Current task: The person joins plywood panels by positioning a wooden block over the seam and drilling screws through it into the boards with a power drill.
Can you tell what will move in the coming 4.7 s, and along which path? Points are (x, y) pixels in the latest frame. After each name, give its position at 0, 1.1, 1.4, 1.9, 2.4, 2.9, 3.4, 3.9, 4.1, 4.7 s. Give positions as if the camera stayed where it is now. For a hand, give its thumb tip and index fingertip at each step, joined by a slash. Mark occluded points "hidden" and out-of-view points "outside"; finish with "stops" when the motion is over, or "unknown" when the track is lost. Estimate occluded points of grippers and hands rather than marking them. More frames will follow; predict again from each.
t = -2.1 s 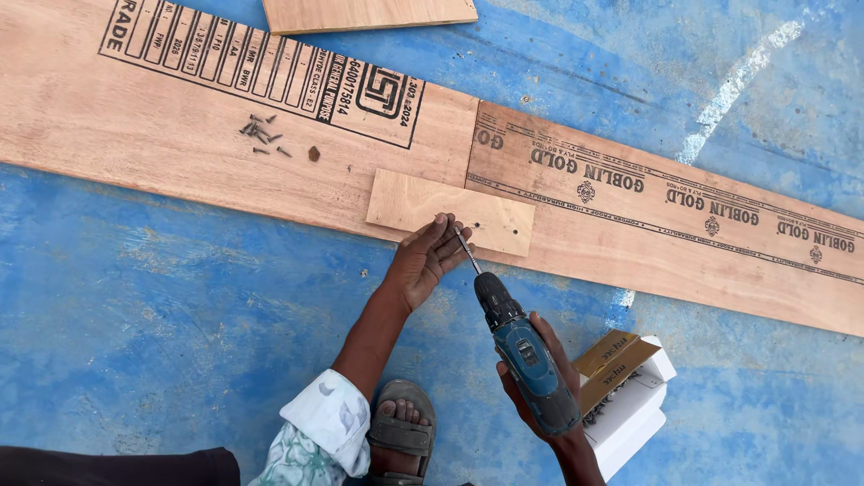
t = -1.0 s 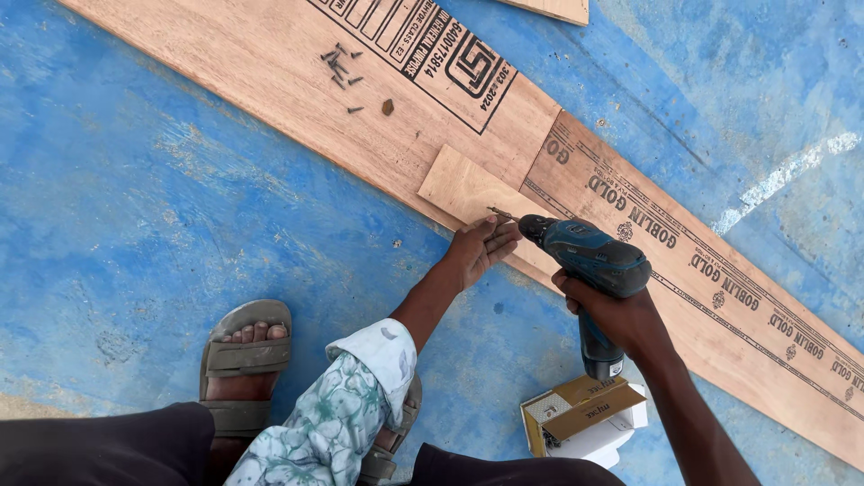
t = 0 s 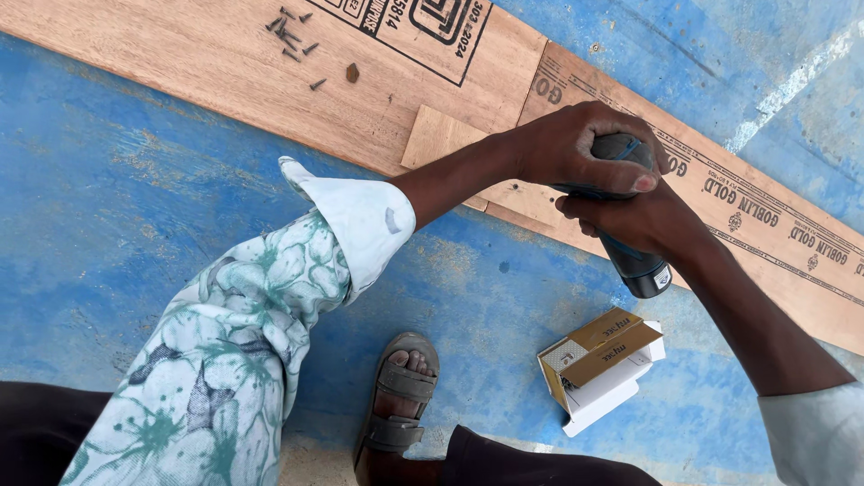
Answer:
blue and black cordless drill: (624, 189) (604, 186) (604, 188) (605, 179) (599, 177) (580, 214) (591, 192) (584, 200) (571, 184) (563, 228)
left hand: (636, 188)/(653, 171) (637, 177)/(617, 146) (635, 175)/(613, 142) (642, 167)/(619, 130) (639, 170)/(611, 131) (638, 216)/(637, 186) (619, 165)/(596, 117) (615, 179)/(591, 131) (608, 180)/(582, 127) (307, 67)/(298, 55)
right hand: (562, 209)/(575, 204) (589, 214)/(594, 188) (594, 212)/(597, 185) (598, 211)/(598, 181) (593, 209)/(588, 181) (565, 206)/(554, 208) (588, 250)/(589, 227) (577, 256)/(583, 232) (570, 236)/(570, 212) (525, 257)/(548, 168)

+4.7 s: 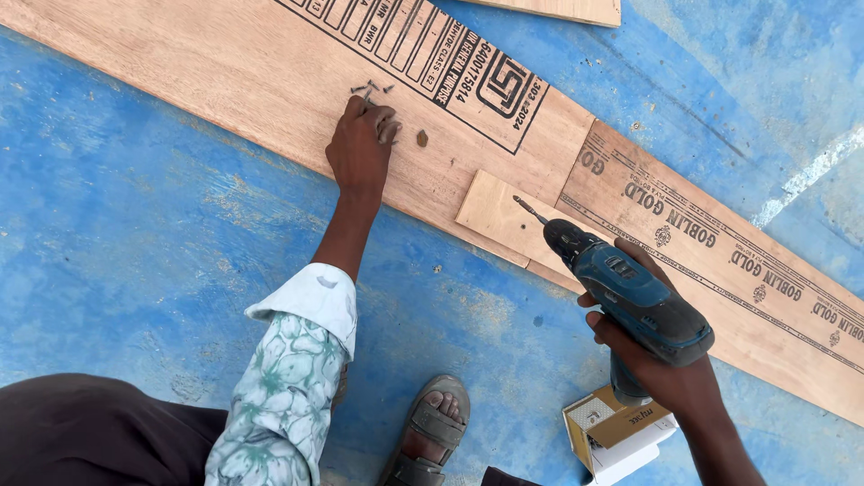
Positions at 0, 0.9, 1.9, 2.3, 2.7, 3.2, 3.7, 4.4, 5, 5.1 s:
blue and black cordless drill: (632, 300) (613, 331) (629, 243) (622, 240) (613, 236) (612, 234) (603, 222) (579, 213) (596, 369) (577, 390)
small dark screw: (367, 97) (514, 194) (495, 205) (491, 206) (491, 204) (490, 203) (485, 200) (478, 189) (481, 200) (481, 200)
left hand: (394, 126)/(388, 116) (490, 182)/(508, 182) (686, 234)/(658, 173) (660, 205)/(636, 172) (646, 206)/(621, 169) (639, 201)/(620, 168) (634, 187)/(613, 165) (616, 182)/(592, 154) (393, 159)/(389, 156) (400, 163)/(400, 157)
right hand: (593, 322)/(620, 244) (576, 339)/(612, 280) (608, 285)/(615, 233) (611, 289)/(617, 241) (611, 287)/(616, 238) (607, 285)/(611, 237) (596, 273)/(598, 223) (585, 239)/(576, 205) (568, 370)/(611, 327) (553, 393)/(596, 357)

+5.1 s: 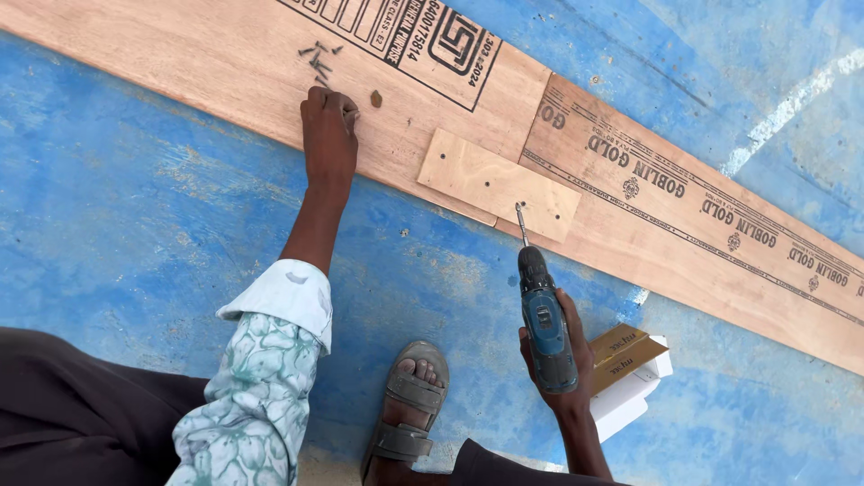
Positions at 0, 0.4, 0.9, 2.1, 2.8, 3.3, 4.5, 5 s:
blue and black cordless drill: (545, 327) (502, 370) (510, 365) (532, 357) (574, 358) (700, 202) (737, 122) (732, 125)
long plywood block: outside outside outside outside (563, 93) (553, 87) (553, 73) (542, 72)
small dark screw: (324, 86) (527, 238) (534, 245) (577, 281) (602, 219) (650, 117) (664, 79) (658, 69)
left hand: (353, 115)/(351, 107) (518, 224)/(520, 223) (539, 243)/(539, 230) outside (510, 119)/(534, 67) (507, 119)/(533, 94) (523, 114)/(542, 87) (521, 113)/(537, 78)
right hand: (522, 333)/(562, 291) (493, 385)/(527, 341) (497, 389)/(538, 350) (508, 340)/(550, 316) (554, 360)/(605, 341) (670, 213)/(669, 207) (711, 141)/(712, 148) (709, 142)/(704, 134)

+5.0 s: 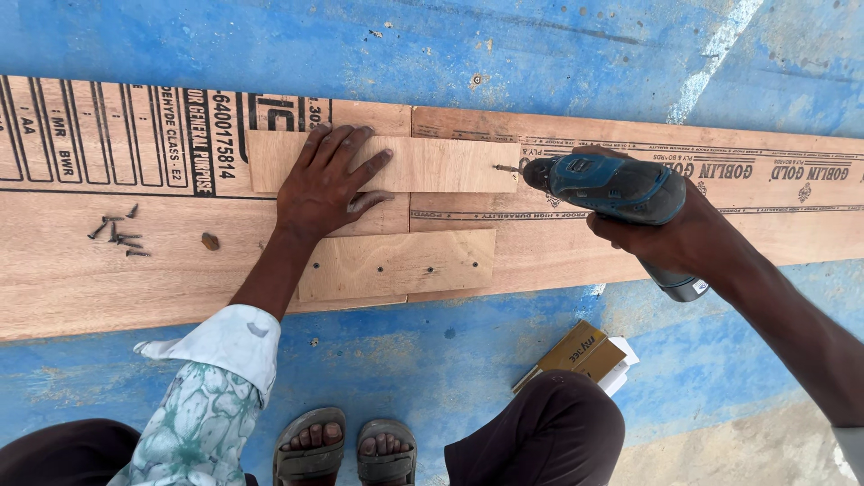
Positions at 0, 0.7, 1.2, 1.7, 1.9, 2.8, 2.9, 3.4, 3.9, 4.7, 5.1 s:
blue and black cordless drill: (618, 192) (602, 187) (582, 211) (582, 200) (576, 202) (615, 221) (616, 214) (619, 207) (559, 423) (492, 485) outside
small dark screw: hidden hidden hidden hidden hidden hidden hidden hidden hidden (225, 294) (348, 360)
left hand: (386, 198)/(389, 152) (388, 199)/(390, 154) (391, 199)/(394, 157) (390, 186)/(389, 143) (393, 192)/(390, 151) (659, 240)/(651, 193) (662, 218)/(644, 174) (651, 214)/(632, 164) (63, 244)/(69, 236) (232, 302)/(232, 270) (318, 369)/(350, 343)
right hand: (591, 226)/(591, 199) (586, 218)/(573, 151) (588, 251)/(551, 165) (554, 232)/(557, 154) (560, 228)/(549, 152) (586, 225)/(581, 225) (594, 236)/(593, 227) (581, 220)/(583, 201) (525, 435)/(553, 368) outside/(496, 442) outside/(448, 476)

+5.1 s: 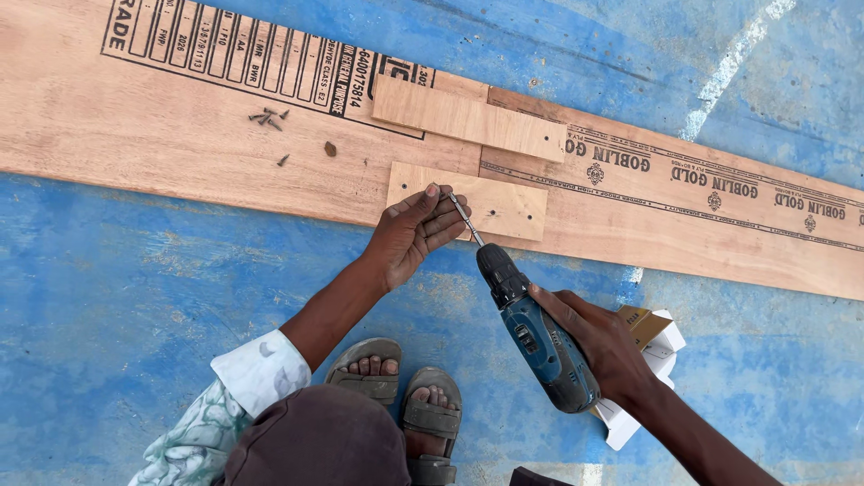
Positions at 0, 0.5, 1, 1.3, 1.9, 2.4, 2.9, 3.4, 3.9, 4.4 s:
blue and black cordless drill: (540, 337) (534, 335) (549, 247) (591, 173) (625, 99) (624, 110) (622, 107) (610, 107) (606, 92) (637, 198)
small dark screw: (451, 197) (450, 188) (492, 164) (516, 139) (514, 118) (510, 137) (507, 136) (502, 133) (500, 125) (499, 132)
left hand: (432, 189)/(450, 193) (439, 190)/(457, 187) (488, 169)/(499, 164) (514, 147)/(520, 141) (650, 84)/(634, 67) (653, 65)/(618, 45) (646, 67)/(610, 54) (636, 72)/(599, 53) (628, 66)/(601, 39) (286, 56)/(280, 55)
right hand: (537, 354)/(538, 286) (534, 351)/(527, 298) (534, 272)/(547, 203) (560, 190)/(571, 162) (590, 142)/(596, 130) (621, 166)/(621, 148) (621, 158)/(618, 144) (616, 151)/(613, 135) (580, 128)/(582, 118) (597, 219)/(596, 209)

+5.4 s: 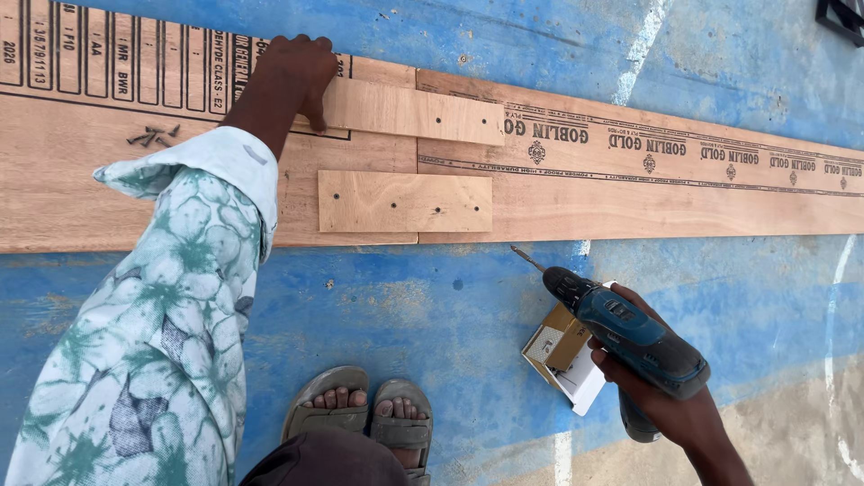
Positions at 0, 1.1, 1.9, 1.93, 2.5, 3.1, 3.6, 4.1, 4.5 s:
blue and black cordless drill: (635, 340) (558, 339) (524, 308) (519, 300) (477, 123) (511, 66) (499, 64) (497, 59) (493, 49)
small dark screw: hidden hidden (400, 189) (401, 185) (392, 105) (381, 98) (383, 100) stops
left hand: (312, 131)/(315, 79) (295, 176)/(296, 150) (387, 182)/(395, 171) (388, 178)/(396, 168) (387, 109)/(402, 106) (530, 29)/outside (522, 12)/outside (516, 11)/outside (502, 5)/outside
right hand: (603, 366)/(622, 292) (534, 362)/(549, 281) (515, 325)/(516, 257) (510, 318)/(510, 250) (457, 155)/(451, 84) (507, 120)/(504, 80) (517, 109)/(504, 76) (510, 105)/(499, 80) (509, 98)/(500, 79)

